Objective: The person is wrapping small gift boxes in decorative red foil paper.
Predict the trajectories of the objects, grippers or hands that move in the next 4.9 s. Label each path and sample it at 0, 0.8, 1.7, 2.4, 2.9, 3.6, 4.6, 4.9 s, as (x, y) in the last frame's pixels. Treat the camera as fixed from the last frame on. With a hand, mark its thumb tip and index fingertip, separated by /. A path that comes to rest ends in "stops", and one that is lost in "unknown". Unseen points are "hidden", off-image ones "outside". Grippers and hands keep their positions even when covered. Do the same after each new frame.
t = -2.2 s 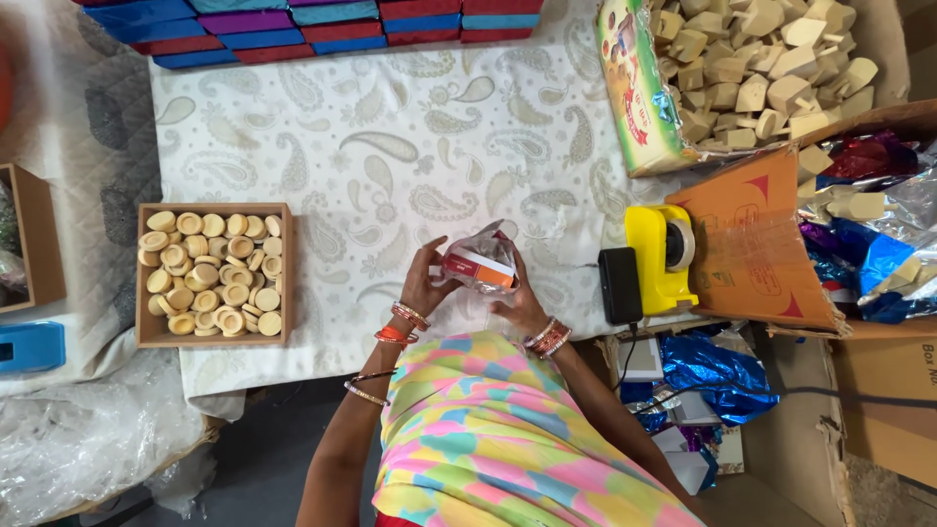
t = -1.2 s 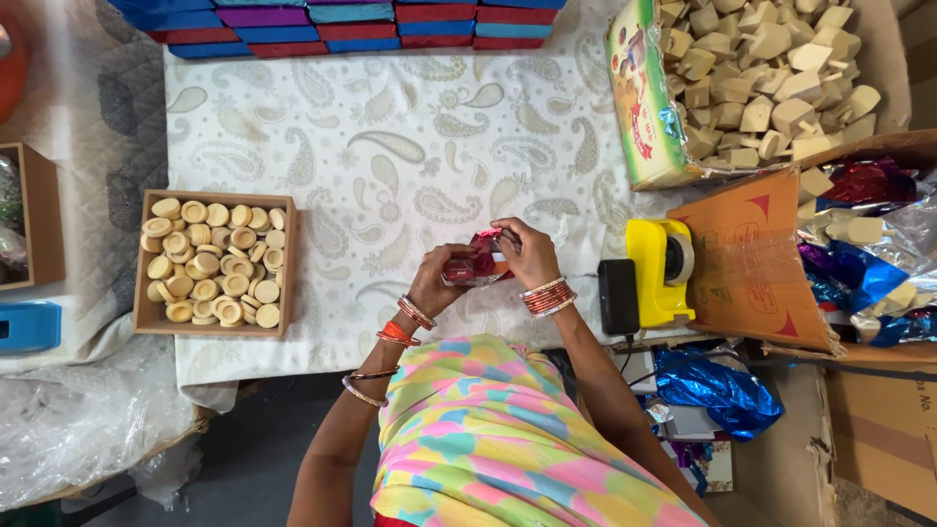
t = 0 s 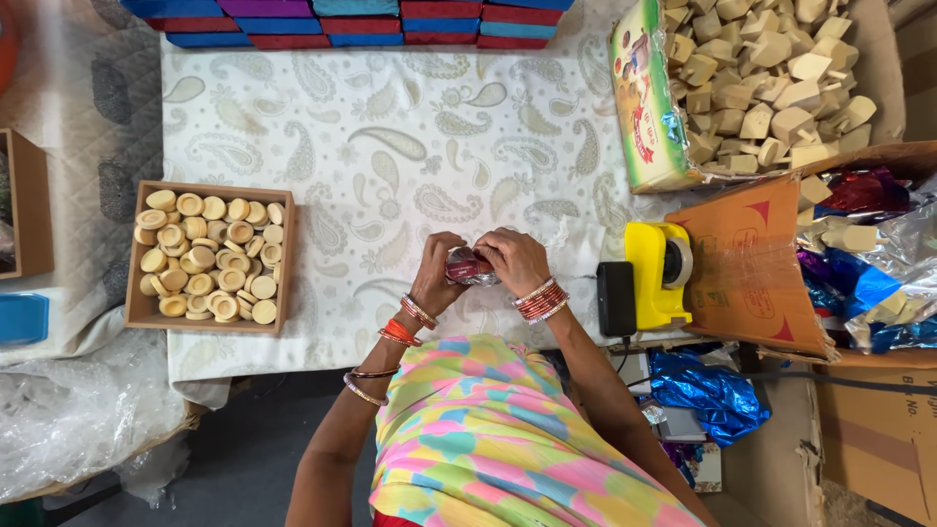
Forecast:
small gift box in red foil: (470, 265) (486, 250) (487, 251) (486, 252) (487, 255) stops
left hand: (474, 280)/(464, 241) (471, 265)/(475, 239) (464, 261)/(478, 246) (466, 263)/(484, 247) (478, 269)/(483, 247) (475, 268)/(479, 235) (462, 273)/(459, 254) (469, 276)/(477, 256)
right hand: (478, 247)/(481, 249) (540, 239)/(541, 215) (510, 269)/(531, 224) (503, 271)/(508, 241) (497, 277)/(526, 226) (495, 261)/(487, 233) (487, 235)/(489, 232) (490, 235)/(488, 230)

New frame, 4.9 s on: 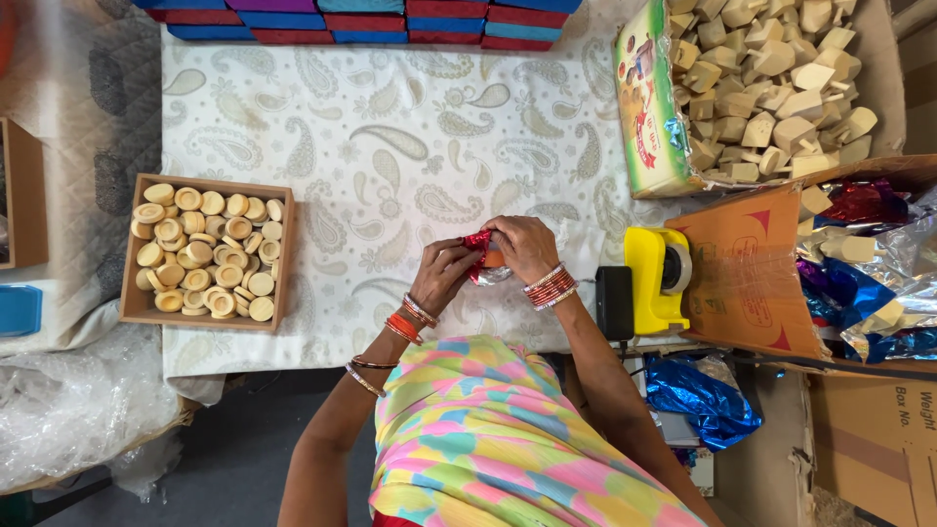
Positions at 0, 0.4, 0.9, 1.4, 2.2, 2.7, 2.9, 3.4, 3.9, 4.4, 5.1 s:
right hand: (491, 234)/(489, 229) (499, 230)/(491, 221) (523, 276)/(534, 258) (501, 269)/(504, 242) (513, 258)/(515, 248) (510, 282)/(530, 247) (505, 273)/(506, 262) (509, 272)/(507, 265) (509, 270)/(508, 260) (506, 270)/(506, 262) (485, 242)/(473, 223)

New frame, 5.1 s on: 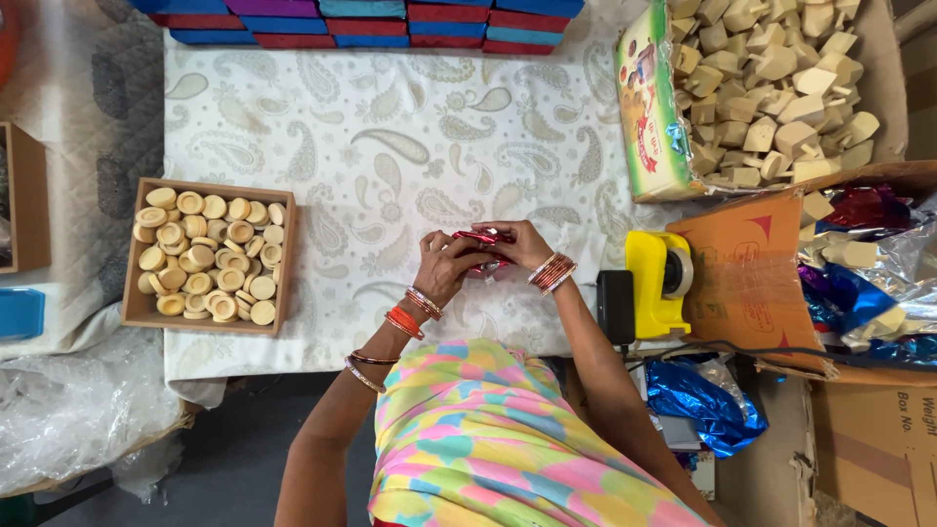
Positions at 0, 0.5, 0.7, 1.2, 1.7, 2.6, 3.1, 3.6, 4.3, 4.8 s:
left hand: (470, 269)/(490, 260) (469, 265)/(489, 254) (469, 268)/(489, 255) (472, 269)/(486, 258) (463, 262)/(465, 233) (468, 261)/(479, 245) (470, 259)/(478, 245) (477, 271)/(476, 256) (474, 262)/(478, 254) (475, 274)/(478, 266)
right hand: (485, 246)/(473, 227) (488, 245)/(475, 233) (492, 248)/(479, 235) (488, 252)/(492, 247) (487, 263)/(485, 255) (491, 262)/(487, 251) (492, 280)/(493, 239) (495, 254)/(490, 245) (493, 253)/(497, 247) (493, 259)/(494, 254)

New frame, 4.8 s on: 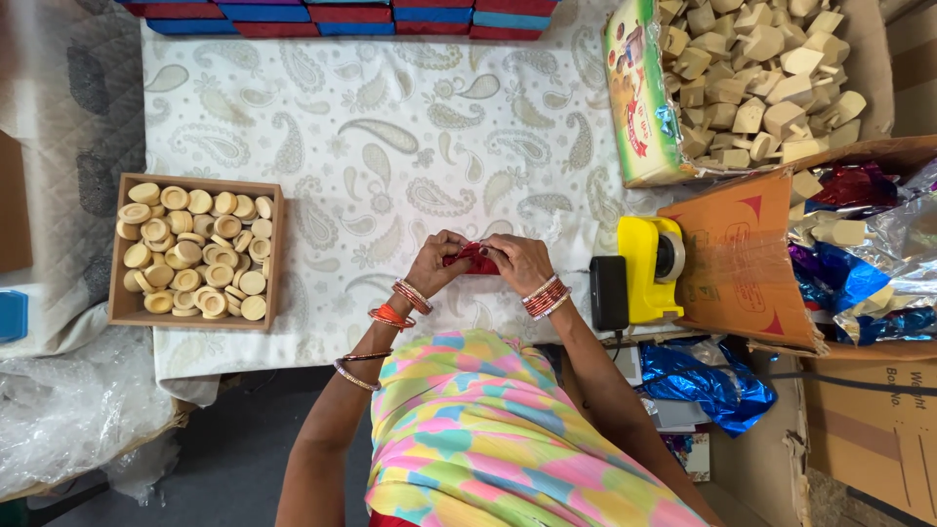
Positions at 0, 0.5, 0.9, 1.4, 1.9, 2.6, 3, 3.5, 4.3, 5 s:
small gift box in red foil: (474, 258) (477, 263) (475, 267) (471, 279) (470, 281) (467, 284) (467, 285) (466, 287) (465, 280) (471, 273)
left hand: (467, 265)/(470, 257) (471, 262)/(465, 248) (469, 263)/(463, 248) (466, 278)/(462, 269) (466, 281)/(461, 273) (459, 301)/(440, 282) (457, 307)/(425, 277) (457, 308)/(424, 279) (448, 289)/(429, 253) (462, 277)/(448, 241)
right hand: (485, 250)/(486, 244) (485, 250)/(487, 245) (486, 261)/(480, 253) (481, 277)/(482, 270) (481, 281)/(481, 271) (474, 303)/(476, 296) (472, 306)/(476, 303) (469, 304)/(485, 280) (518, 263)/(518, 254) (491, 303)/(497, 273)

